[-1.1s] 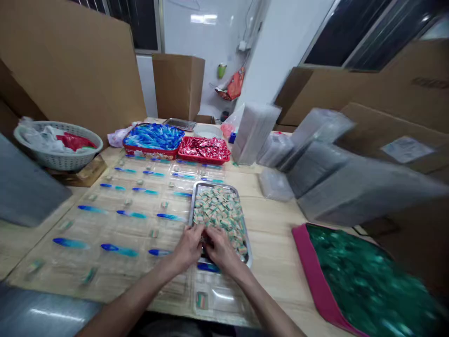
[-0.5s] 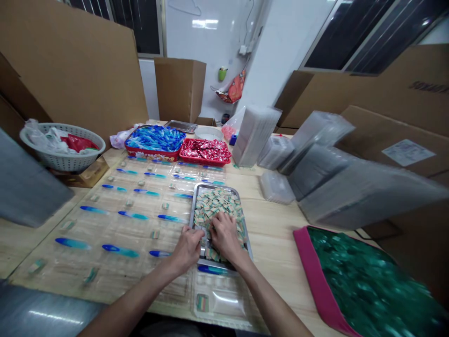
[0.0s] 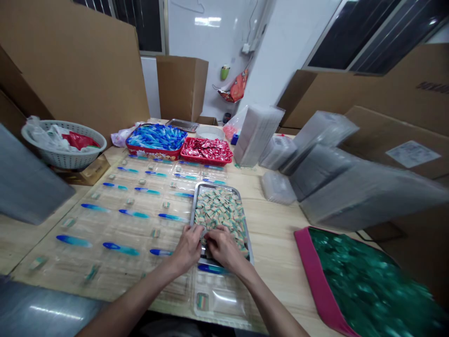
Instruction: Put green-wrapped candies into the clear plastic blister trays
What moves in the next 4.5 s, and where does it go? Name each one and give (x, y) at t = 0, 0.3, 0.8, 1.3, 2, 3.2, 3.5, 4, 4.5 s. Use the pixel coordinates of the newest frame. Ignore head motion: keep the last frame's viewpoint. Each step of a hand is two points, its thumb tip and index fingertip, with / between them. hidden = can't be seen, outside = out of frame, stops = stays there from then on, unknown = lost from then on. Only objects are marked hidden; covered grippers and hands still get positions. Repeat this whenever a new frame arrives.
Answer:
left hand: (196, 245)/(207, 237) (196, 245)/(207, 238) (196, 235)/(204, 237) (198, 237)/(206, 238) (200, 244)/(208, 231) (138, 254)/(134, 241) (138, 255)/(136, 236) (138, 253)/(135, 239) (136, 251)/(135, 240)
right hand: (211, 241)/(204, 244) (209, 245)/(206, 245) (211, 243)/(206, 245) (211, 243)/(205, 244) (210, 240)/(204, 243) (117, 223)/(116, 223) (112, 228)/(111, 232) (112, 225)/(112, 228) (130, 216)/(133, 215)

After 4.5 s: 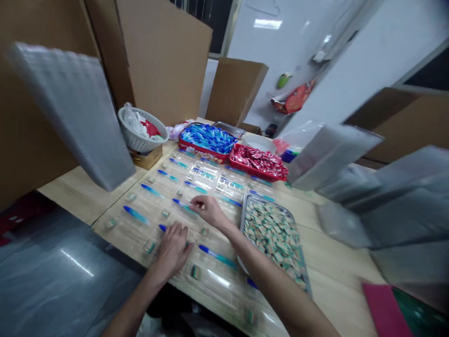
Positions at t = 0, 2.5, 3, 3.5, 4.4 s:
metal tray of green-wrapped candies: (275, 243) (214, 144) stops
right hand: (191, 207)/(191, 206) (224, 151)/(224, 150) (241, 131)/(231, 140) (239, 108)/(222, 123) (273, 75)/(279, 62)

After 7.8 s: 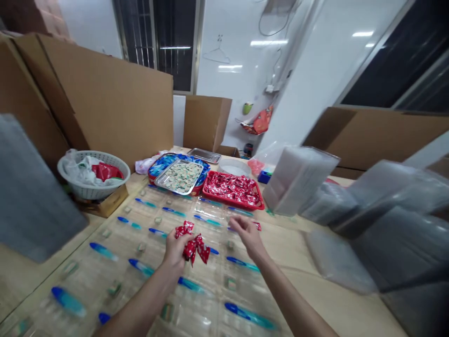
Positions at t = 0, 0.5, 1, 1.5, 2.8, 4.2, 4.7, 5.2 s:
bunch of red patterned packets: (192, 243) (180, 241) (179, 239) (190, 253) (176, 256) (138, 254) (115, 246) (108, 244)
red patterned packet: hidden (214, 228) (203, 234) (205, 247) (213, 211) (210, 213) stops
left hand: (196, 234)/(189, 231) (186, 234)/(180, 231) (182, 232)/(179, 227) (194, 244)/(189, 241) (184, 252)/(181, 241) (144, 247)/(145, 234) (121, 234)/(121, 228) (112, 229)/(110, 230)
right hand: (231, 221)/(230, 221) (217, 226)/(221, 231) (209, 229)/(207, 230) (210, 244)/(206, 247) (218, 210)/(217, 208) (139, 236)/(136, 235) (157, 192)/(160, 192) (157, 207)/(154, 207)

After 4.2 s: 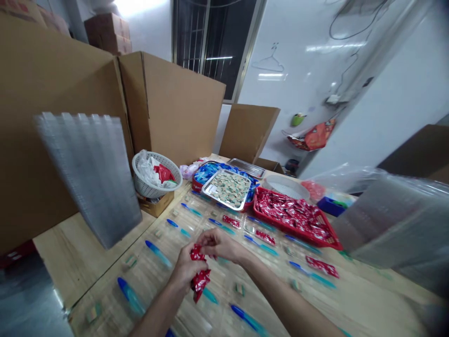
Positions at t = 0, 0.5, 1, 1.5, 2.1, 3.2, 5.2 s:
bunch of red patterned packets: (199, 271) (175, 255) (169, 251) (165, 250) (162, 247) (172, 264) hidden
left hand: (207, 265)/(204, 249) (183, 244)/(178, 236) (174, 236)/(169, 235) (168, 234)/(163, 234) (164, 234)/(159, 234) (176, 256)/(173, 246) unknown
right hand: (202, 252)/(197, 249) (205, 201)/(206, 201) (204, 218)/(201, 217) (201, 214)/(198, 212) (187, 232)/(190, 232) (188, 232)/(187, 234) (273, 285)/(270, 284)

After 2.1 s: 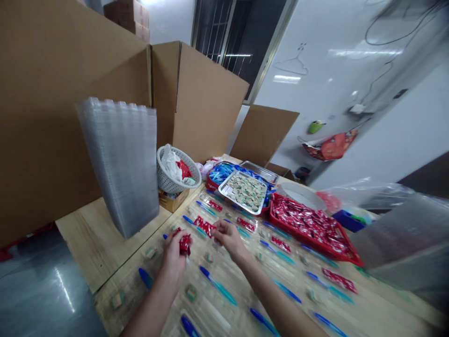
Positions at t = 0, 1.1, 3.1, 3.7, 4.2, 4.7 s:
bunch of red patterned packets: (184, 244) (197, 263) hidden (317, 335) outside outside
red patterned packet: hidden hidden hidden (381, 336) outside outside
left hand: (187, 231)/(181, 231) (201, 256)/(198, 245) unknown
right hand: (209, 232)/(212, 232) (209, 232)/(207, 234) (299, 296)/(295, 294) (388, 330)/(382, 327) outside outside

